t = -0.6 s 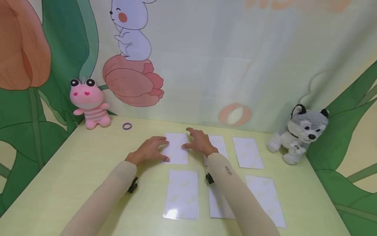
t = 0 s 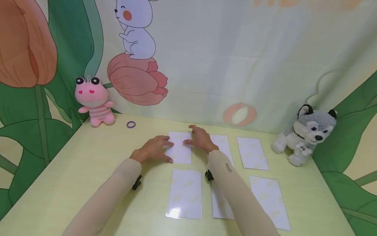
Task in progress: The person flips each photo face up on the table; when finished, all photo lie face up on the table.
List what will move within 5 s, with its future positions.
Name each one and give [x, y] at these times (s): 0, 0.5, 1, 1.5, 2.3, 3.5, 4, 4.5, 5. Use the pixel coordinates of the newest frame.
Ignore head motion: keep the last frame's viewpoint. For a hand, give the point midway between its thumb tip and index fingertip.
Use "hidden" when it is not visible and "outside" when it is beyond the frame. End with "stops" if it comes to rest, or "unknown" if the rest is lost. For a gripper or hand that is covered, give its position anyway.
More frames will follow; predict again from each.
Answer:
photo of a woman with cherry blossoms: [179, 147] [179, 146] [179, 146] [179, 143] [184, 133] [180, 131] [181, 133] [181, 129] [181, 129]
left hand: [175, 150] [175, 150] [175, 149] [178, 145] [188, 142] [184, 128] [183, 128] [178, 122] [179, 121]
right hand: [187, 133] [189, 126] [188, 130] [188, 127] [194, 122] [192, 119] [192, 120] [190, 126] [191, 127]

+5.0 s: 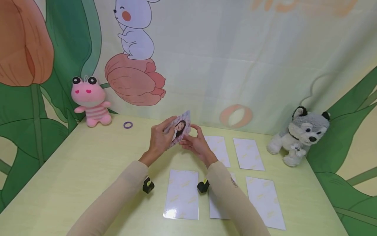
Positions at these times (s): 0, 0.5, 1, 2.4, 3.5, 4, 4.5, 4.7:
photo of a woman with cherry blossoms: [178, 129] [179, 129] [180, 130] [183, 134] [179, 142] [176, 147] stops
left hand: [176, 121] [175, 120] [175, 121] [176, 134] [174, 143] [171, 147] [169, 149] [168, 149]
right hand: [188, 128] [189, 129] [191, 129] [196, 124] [189, 130] [186, 134] [184, 136] [184, 136]

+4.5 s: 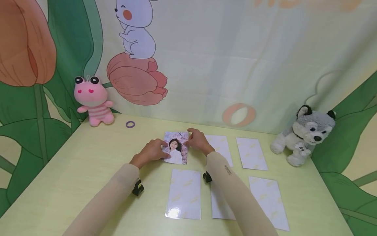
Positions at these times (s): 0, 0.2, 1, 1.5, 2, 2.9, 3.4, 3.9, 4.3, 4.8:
dark waterfall photo: [219, 149] [219, 149] [219, 149] [219, 149] [219, 149] [219, 149] [219, 149] [219, 148] [219, 143] [220, 135]
left hand: [171, 148] [170, 148] [170, 148] [177, 145] [201, 147] [211, 156] [211, 155] [211, 154] [216, 150] [222, 145]
right hand: [186, 135] [186, 136] [200, 130] [218, 131] [222, 136] [220, 135] [222, 129] [221, 133] [224, 128] [226, 123]

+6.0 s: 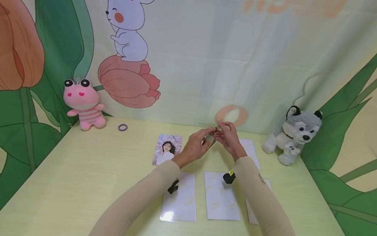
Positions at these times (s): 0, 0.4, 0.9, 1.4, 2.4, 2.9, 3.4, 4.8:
dark waterfall photo: [210, 135] [210, 135] [209, 132] [209, 130] [209, 130] [209, 134] [206, 142] [205, 152]
left hand: [211, 134] [209, 132] [206, 127] [204, 124] [201, 125] [200, 138] [198, 147] [199, 155]
right hand: [218, 122] [217, 121] [215, 125] [217, 129] [221, 127] [221, 125] [213, 130] [209, 138]

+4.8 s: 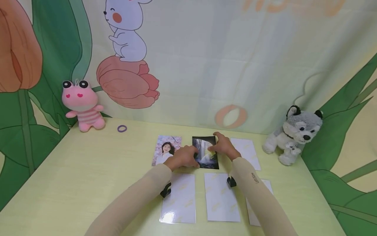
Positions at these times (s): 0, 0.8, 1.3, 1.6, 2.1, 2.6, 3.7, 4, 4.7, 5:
blue aurora photo: [245, 153] [245, 153] [245, 153] [245, 153] [245, 153] [245, 153] [242, 153] [242, 152] [242, 146] [242, 141]
left hand: [198, 156] [199, 156] [208, 149] [214, 149] [225, 151] [230, 156] [232, 160] [232, 159] [237, 155] [240, 149]
right hand: [209, 139] [214, 136] [233, 135] [237, 138] [239, 139] [236, 141] [243, 131] [242, 134] [244, 131] [245, 127]

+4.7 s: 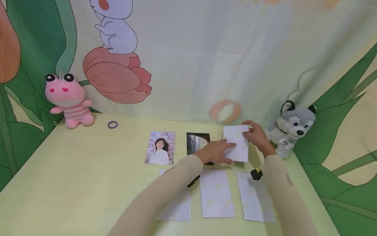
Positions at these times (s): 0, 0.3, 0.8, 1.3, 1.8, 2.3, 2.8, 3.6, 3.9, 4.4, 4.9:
blue aurora photo: [236, 143] [237, 137] [237, 134] [233, 135] [235, 128] [234, 125] [230, 128] [229, 129] [231, 130] [232, 135] [233, 140]
left hand: [231, 151] [235, 145] [232, 134] [229, 134] [227, 127] [226, 125] [222, 125] [221, 126] [221, 128] [221, 136] [222, 146]

